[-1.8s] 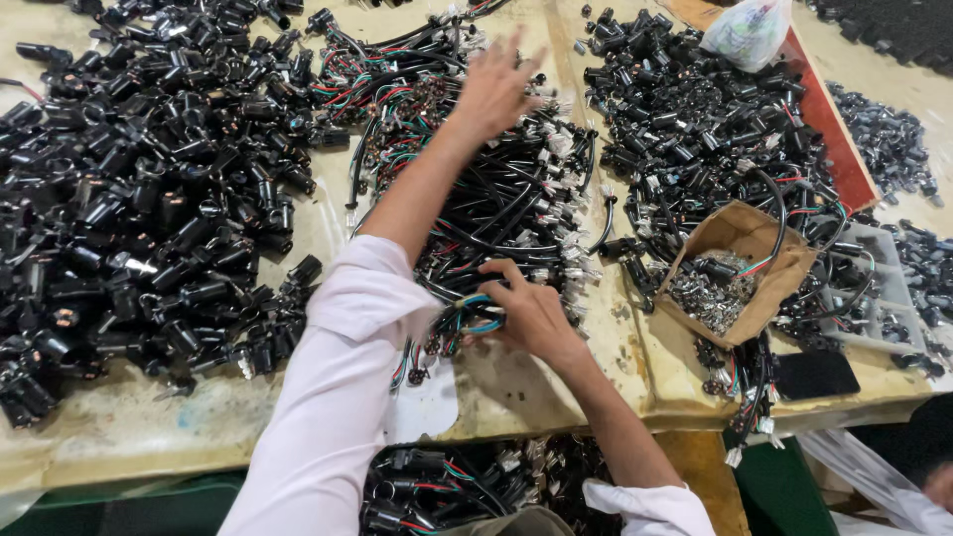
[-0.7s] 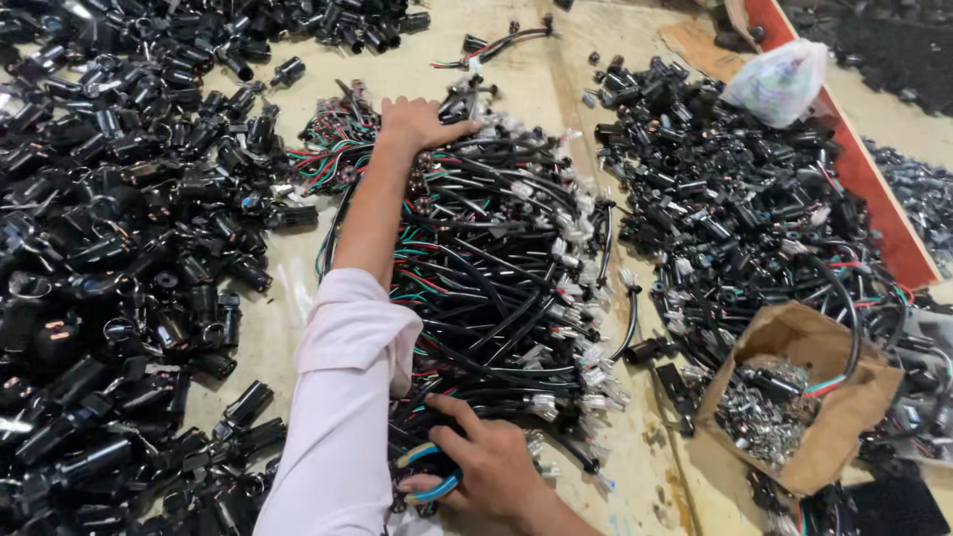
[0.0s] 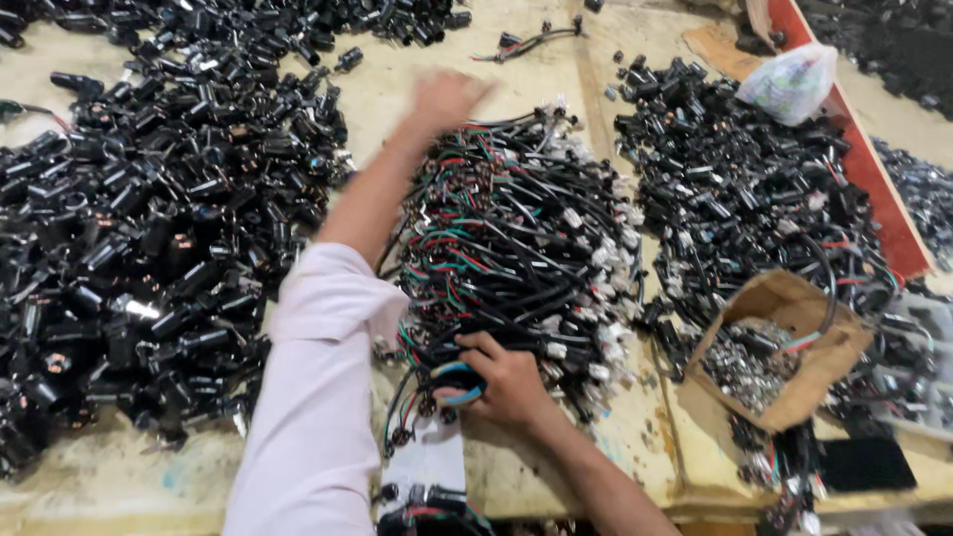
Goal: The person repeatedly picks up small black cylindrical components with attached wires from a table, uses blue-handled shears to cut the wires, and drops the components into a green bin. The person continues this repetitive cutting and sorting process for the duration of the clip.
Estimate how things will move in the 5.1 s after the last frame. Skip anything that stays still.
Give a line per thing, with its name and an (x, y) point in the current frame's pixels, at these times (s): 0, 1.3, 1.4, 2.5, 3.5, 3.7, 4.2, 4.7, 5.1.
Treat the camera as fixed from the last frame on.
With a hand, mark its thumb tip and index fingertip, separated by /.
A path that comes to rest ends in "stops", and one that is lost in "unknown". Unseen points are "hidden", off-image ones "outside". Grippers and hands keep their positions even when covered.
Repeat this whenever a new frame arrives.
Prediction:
blue-handled pliers: (457, 384) (461, 375) (461, 369) (391, 326) (489, 440) (527, 521) (466, 456) (471, 464) outside
black cylindrical switch: hidden hidden hidden hidden hidden (305, 246) (390, 525) (411, 529) outside
black cable with colored wires: hidden hidden hidden hidden (456, 411) (475, 412) (483, 476) (490, 530) (438, 521)
left hand: (488, 94)/(492, 84) (409, 169)/(387, 164) (407, 190)/(388, 183) (337, 387)/(333, 349) (345, 279)/(362, 263) (331, 250)/(320, 230) (368, 512)/(406, 519) outside/(437, 516) outside
right hand: (437, 396)/(457, 362) (442, 383)/(465, 352) (442, 382)/(466, 352) (410, 328)/(419, 315) (470, 413)/(469, 412) (478, 499)/(495, 488) (478, 469)/(462, 439) (470, 473)/(470, 456) outside

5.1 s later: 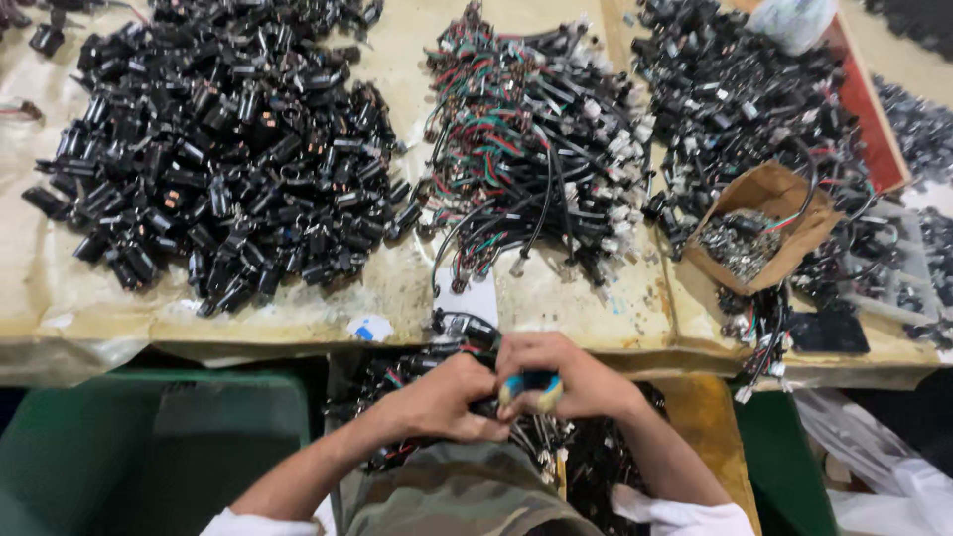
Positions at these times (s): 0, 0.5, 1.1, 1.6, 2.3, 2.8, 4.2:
blue-handled pliers: (529, 389) (638, 421) (626, 410) (491, 251) (468, 417) (471, 347) (618, 319)
black cylindrical switch: (484, 405) (522, 464) (517, 462) hidden hidden hidden hidden
black cable with colored wires: (474, 325) (516, 375) (502, 380) (476, 402) hidden hidden hidden
left hand: (497, 423)/(496, 404) (539, 481)/(537, 454) (529, 474)/(514, 454) (425, 468)/(453, 458) (489, 396)/(494, 394) (452, 487)/(451, 464) (461, 363)/(457, 339)
right hand: (501, 403)/(500, 384) (707, 449)/(620, 438) (644, 421)/(599, 437) (467, 282)/(486, 256) (458, 447)/(456, 410) (456, 354)/(447, 315) (544, 319)/(561, 308)

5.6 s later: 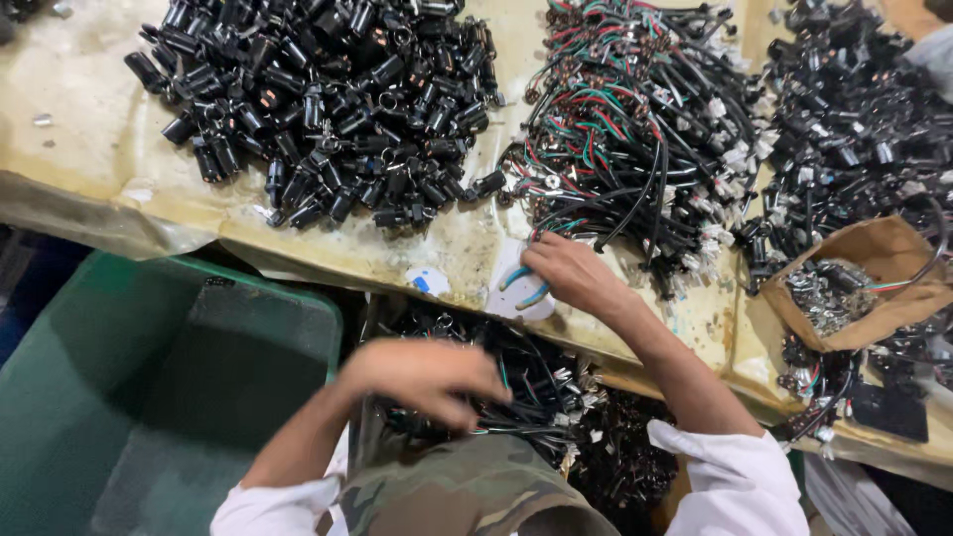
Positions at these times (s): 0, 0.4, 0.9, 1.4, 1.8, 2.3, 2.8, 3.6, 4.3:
blue-handled pliers: (523, 286) (510, 297) (515, 289) (627, 357) (627, 366) (549, 353) (674, 411) (650, 403) (756, 193)
black cylindrical switch: (485, 185) (493, 196) (497, 306) (497, 336) (507, 342) (501, 362) (536, 436) (531, 422) hidden
black cable with colored wires: hidden hidden hidden (591, 250) (554, 334) (492, 293) (534, 340) (530, 330) hidden
left hand: (471, 419)/(504, 397) (507, 205)/(504, 181) (517, 328)/(499, 290) (489, 347)/(504, 347) (519, 358)/(529, 335) (515, 380)/(510, 362) (547, 464)/(531, 439) (550, 436)/(534, 420) (397, 248)/(398, 212)
right hand: (536, 270)/(524, 259) (500, 309)/(508, 284) (509, 293)/(522, 273) (571, 359)/(593, 345) (563, 350)/(582, 342) (517, 362)/(539, 346) (718, 446)/(632, 440) (644, 418)/(604, 423) (701, 164)/(712, 180)

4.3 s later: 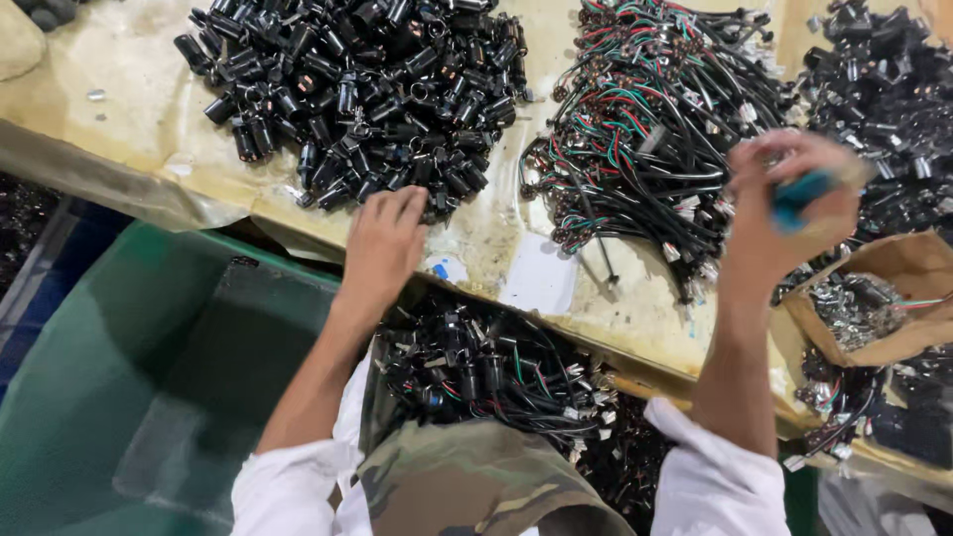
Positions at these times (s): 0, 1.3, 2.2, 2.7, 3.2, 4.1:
blue-handled pliers: (797, 197) (642, 250) (596, 368) (535, 346) (722, 408) (656, 433)
black cylindrical switch: hidden (494, 342) (503, 321) (504, 305) (532, 341) (540, 415)
black cable with colored wires: hidden (609, 229) (547, 276) (509, 261) (624, 299) (560, 328)
left hand: (423, 232)/(425, 197) (516, 381)/(524, 348) (508, 308)/(516, 321) (502, 295)/(509, 305) (550, 367)/(559, 348) (568, 437)/(555, 415)
right hand: (740, 164)/(751, 180) (627, 256)/(642, 247) (541, 344)/(563, 338) (510, 330)/(529, 332) (624, 384)/(649, 371) (652, 459)/(603, 433)

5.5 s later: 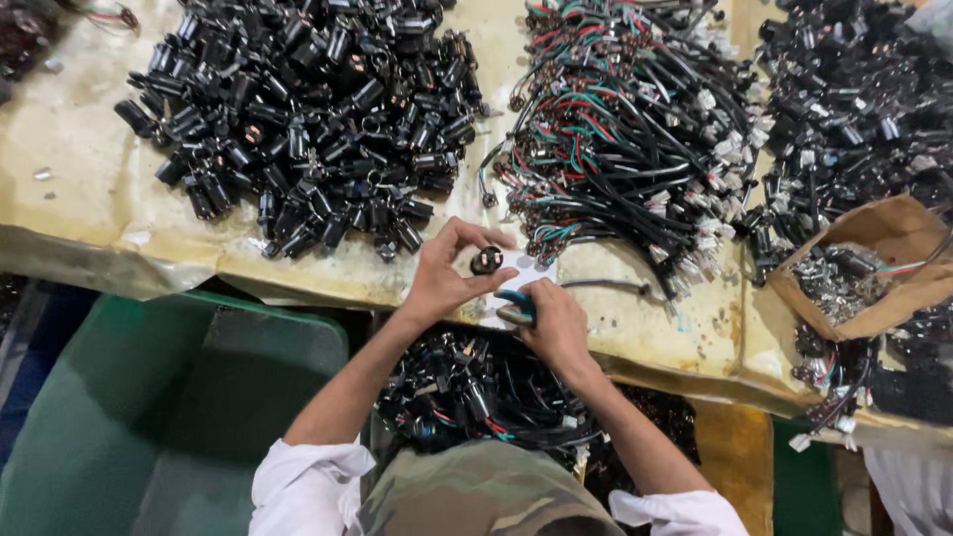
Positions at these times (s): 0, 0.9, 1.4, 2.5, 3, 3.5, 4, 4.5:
blue-handled pliers: (515, 308) (554, 371) (652, 406) (680, 217) (507, 307) (516, 307) (553, 375) (579, 385)
black cylindrical switch: (485, 261) (502, 376) (532, 439) hidden hidden hidden hidden hidden
black cylindrical switch: hidden hidden hidden hidden hidden (473, 240) (470, 313) (510, 381)
black cable with colored wires: (599, 284) (534, 286) (527, 340) hidden hidden hidden hidden hidden
black cable with colored wires: hidden hidden hidden hidden (533, 236) (529, 243) (514, 286) (530, 285)
left hand: (509, 267)/(484, 240) (520, 409)/(518, 391) (538, 451)/(531, 423) (420, 173)/(422, 149) (438, 184)/(419, 168) (484, 232)/(487, 225) (469, 307)/(486, 319) (522, 408)/(517, 383)
right hand: (518, 322)/(523, 293) (537, 387)/(541, 369) (691, 453)/(621, 425) (683, 218)/(660, 207) (510, 310)/(514, 289) (508, 324)/(522, 307) (510, 372)/(527, 362) (543, 383)/(562, 364)

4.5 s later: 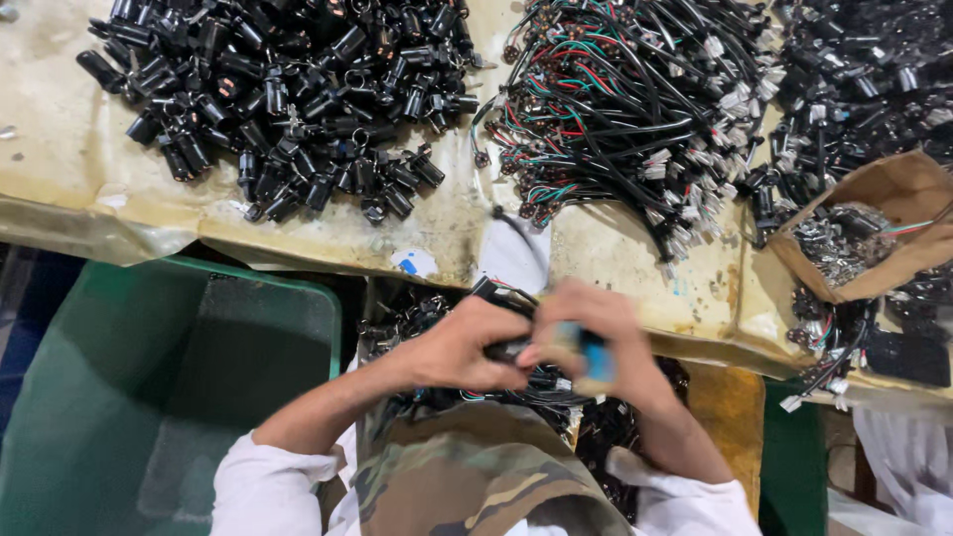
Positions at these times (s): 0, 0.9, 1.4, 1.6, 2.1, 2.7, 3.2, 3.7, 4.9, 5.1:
blue-handled pliers: (578, 354) (637, 343) (527, 211) (483, 262) (494, 255) (545, 355) (652, 375) (633, 353) (517, 275) (519, 273)
black cylindrical switch: (506, 350) (523, 377) hidden hidden hidden hidden hidden hidden hidden hidden
black cylindrical switch: (426, 170) (426, 170) (426, 170) (425, 172) (447, 214) (494, 361) (523, 398) (522, 401) hidden hidden
black cylindrical switch: hidden hidden hidden hidden hidden hidden hidden hidden (461, 231) (450, 248)
black cable with colored wires: (529, 250) (507, 293) hidden hidden hidden hidden hidden hidden hidden hidden
black cable with colored wires: hidden hidden hidden (582, 223) (575, 220) (505, 295) (520, 303) (511, 307) hidden hidden
left hand: (519, 377)/(514, 352) (530, 395)/(528, 367) (459, 368)/(489, 330) (421, 196)/(441, 158) (471, 233)/(452, 198) (517, 391)/(517, 374) (531, 410)/(524, 396) (549, 413)/(529, 397) (448, 219)/(476, 228) (452, 233)/(465, 248)
right hand: (541, 352)/(560, 333) (642, 354)/(605, 362) (510, 217)/(513, 198) (483, 269)/(495, 256) (497, 268)/(499, 245) (526, 368)/(528, 346) (705, 407)/(621, 381) (646, 348)/(602, 372) (521, 283)/(519, 255) (528, 274)/(529, 258)

